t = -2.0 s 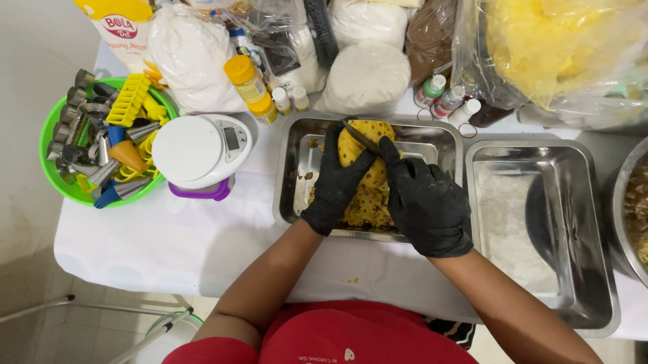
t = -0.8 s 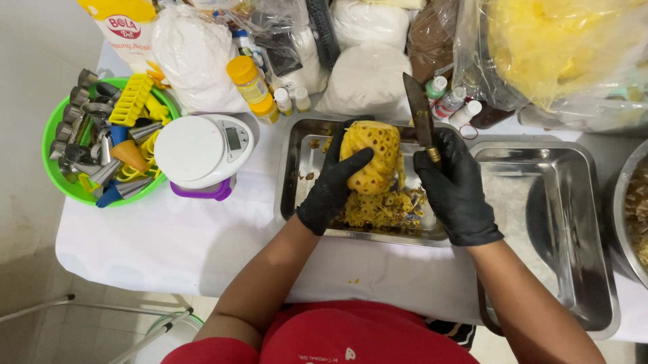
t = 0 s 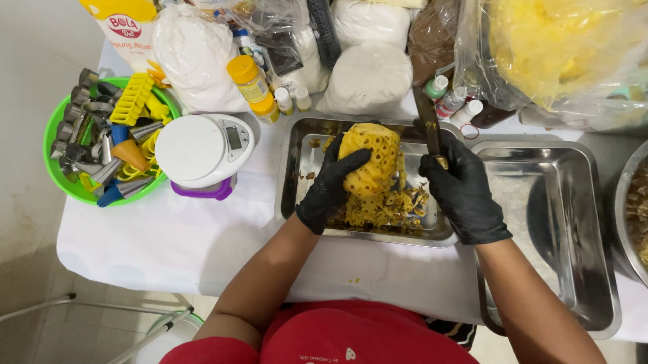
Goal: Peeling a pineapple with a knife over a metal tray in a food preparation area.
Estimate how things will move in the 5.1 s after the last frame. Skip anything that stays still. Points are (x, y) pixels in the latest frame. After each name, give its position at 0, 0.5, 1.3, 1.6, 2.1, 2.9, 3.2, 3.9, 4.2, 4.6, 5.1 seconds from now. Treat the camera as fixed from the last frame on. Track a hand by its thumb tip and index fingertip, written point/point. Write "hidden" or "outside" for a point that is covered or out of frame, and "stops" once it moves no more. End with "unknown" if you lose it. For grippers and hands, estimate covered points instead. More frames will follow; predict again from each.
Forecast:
dark-bladed knife: (430, 129) (389, 137) (381, 143) (388, 151) (387, 153) (389, 153) (387, 148) (383, 150) (378, 144) (381, 143) (373, 162)
left hand: (384, 150)/(364, 120) (387, 154)/(364, 119) (386, 156)/(365, 122) (385, 152)/(365, 119) (378, 147)/(357, 115) (375, 144)/(354, 113) (374, 145)/(353, 113) (379, 149)/(357, 116) (382, 158)/(360, 124) (390, 159)/(368, 123) (374, 151)/(349, 115)
right hand: (422, 151)/(425, 135) (404, 175)/(404, 153) (399, 177)/(397, 157) (410, 186)/(406, 165) (408, 192)/(404, 169) (412, 189)/(408, 170) (408, 184)/(407, 166) (402, 184)/(404, 168) (400, 178)/(397, 160) (397, 177)/(397, 158) (399, 198)/(398, 168)

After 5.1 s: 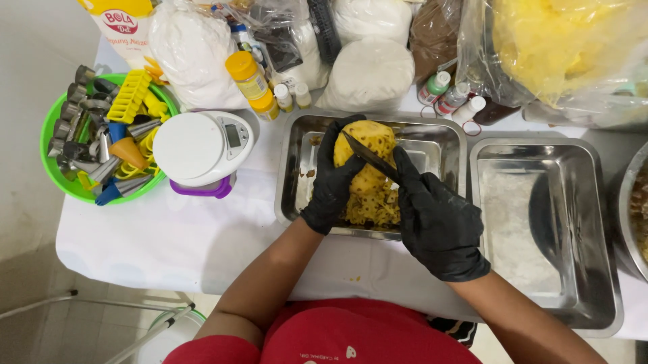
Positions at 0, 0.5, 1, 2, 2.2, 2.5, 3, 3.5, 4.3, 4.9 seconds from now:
dark-bladed knife: (375, 160) (366, 153) (367, 151) (367, 152) (369, 148) (374, 155) (369, 148) (402, 135) (374, 158) (363, 154)
left hand: (376, 149)/(350, 112) (373, 144)/(342, 114) (370, 145)/(344, 115) (367, 143)/(338, 117) (372, 142)/(347, 115) (374, 143)/(348, 116) (374, 143)/(354, 117) (371, 142)/(350, 116) (364, 139)/(349, 113) (376, 144)/(350, 113)
right hand: (401, 196)/(399, 166) (396, 192)/(387, 160) (394, 191)/(391, 156) (395, 189)/(391, 159) (393, 188)/(391, 159) (393, 195)/(399, 168) (390, 186)/(393, 165) (414, 163)/(412, 142) (394, 190)/(400, 162) (389, 187)/(392, 163)

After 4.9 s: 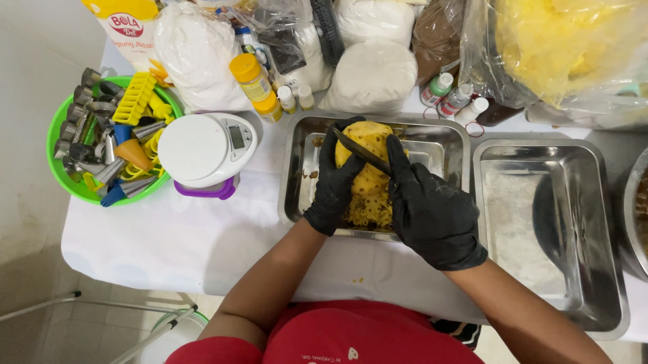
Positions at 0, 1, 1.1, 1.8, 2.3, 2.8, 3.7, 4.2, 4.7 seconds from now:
dark-bladed knife: (367, 155) (370, 160) (372, 159) (363, 152) (364, 153) (366, 147) (388, 135) (383, 143) (383, 143)
right hand: (392, 187)/(395, 164) (388, 187)/(396, 159) (386, 189)/(394, 161) (393, 185)/(394, 161) (392, 188)/(395, 169) (389, 186)/(390, 169) (405, 164)/(412, 139) (408, 167)/(413, 146) (410, 162)/(417, 140)

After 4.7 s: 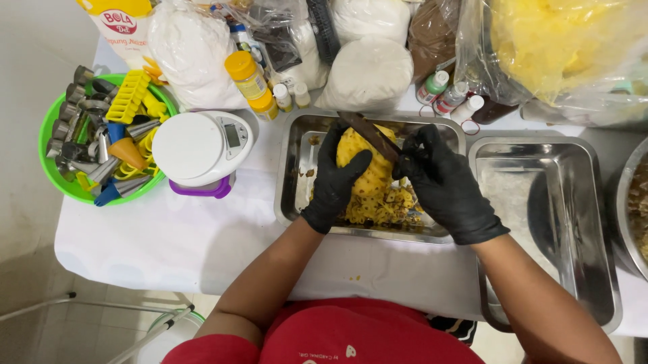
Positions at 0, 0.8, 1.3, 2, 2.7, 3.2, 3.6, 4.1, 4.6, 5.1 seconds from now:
dark-bladed knife: (379, 141) (385, 150) (411, 124) (416, 113) (381, 139) (381, 144) (383, 147) stops
left hand: (376, 149)/(356, 118) (371, 144)/(349, 115) (371, 146)/(352, 115) (353, 135)/(349, 118) (361, 142)/(374, 127) (361, 140)/(376, 128) (352, 137)/(371, 128) (355, 140)/(373, 130) (354, 141)/(366, 133) (353, 140)/(365, 125)
right hand: (406, 160)/(413, 137) (407, 163)/(402, 151) (386, 160)/(413, 135) (414, 150)/(421, 128) (408, 174)/(398, 146) (404, 177)/(398, 151) (413, 183)/(405, 155) (414, 185)/(404, 158) (408, 189)/(399, 157) (409, 189)/(401, 156)

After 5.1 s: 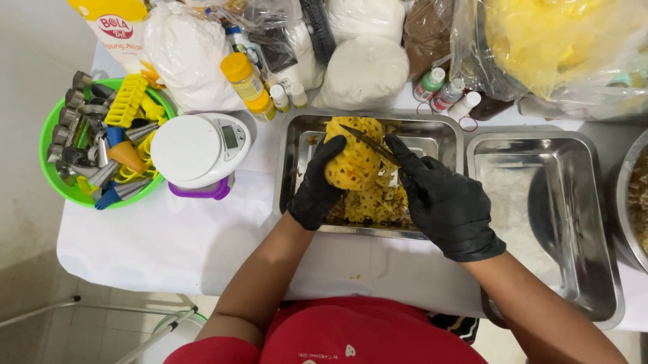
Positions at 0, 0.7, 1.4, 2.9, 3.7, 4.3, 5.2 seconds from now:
dark-bladed knife: (377, 148) (373, 142) (377, 138) (358, 148) (372, 159) (364, 151) (355, 144)
left hand: (349, 138)/(361, 124) (353, 132)/(362, 122) (352, 136)/(365, 126) (360, 150)/(371, 143) (338, 146)/(356, 130) (355, 138)/(351, 123) (352, 138)/(344, 115)
right hand: (406, 186)/(398, 154) (407, 185)/(397, 151) (398, 166)/(390, 142) (389, 181)/(390, 160) (403, 191)/(404, 170) (391, 181)/(392, 159) (368, 165)/(386, 146)

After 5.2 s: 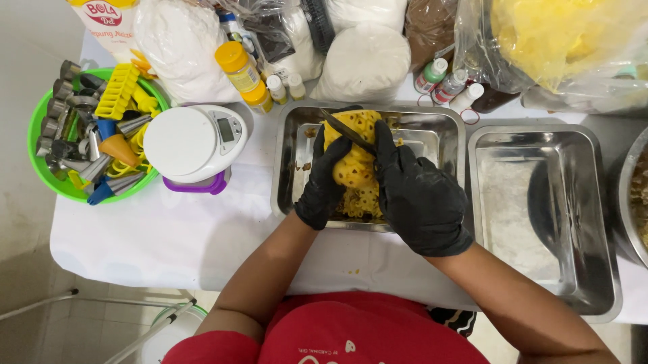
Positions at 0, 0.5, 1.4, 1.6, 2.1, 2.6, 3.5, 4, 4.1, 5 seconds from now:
dark-bladed knife: (356, 139) (363, 147) (383, 132) (378, 131) (376, 134) (376, 136) (372, 146) (367, 147) stops
left hand: (353, 132)/(344, 108) (361, 140)/(372, 122) (354, 128)/(369, 121) (349, 129)/(364, 123) (355, 125)/(369, 118) (347, 140)/(355, 133) (348, 130)/(364, 125) (347, 124)/(371, 125) (349, 128)/(360, 118) (349, 127)/(354, 114)
right hand: (370, 160)/(389, 141) (391, 179)/(393, 161) (396, 156)/(401, 137) (397, 155)/(402, 135) (402, 165)/(403, 140) (394, 157)/(393, 138) (396, 181)/(402, 158) (389, 176)/(397, 156) stops

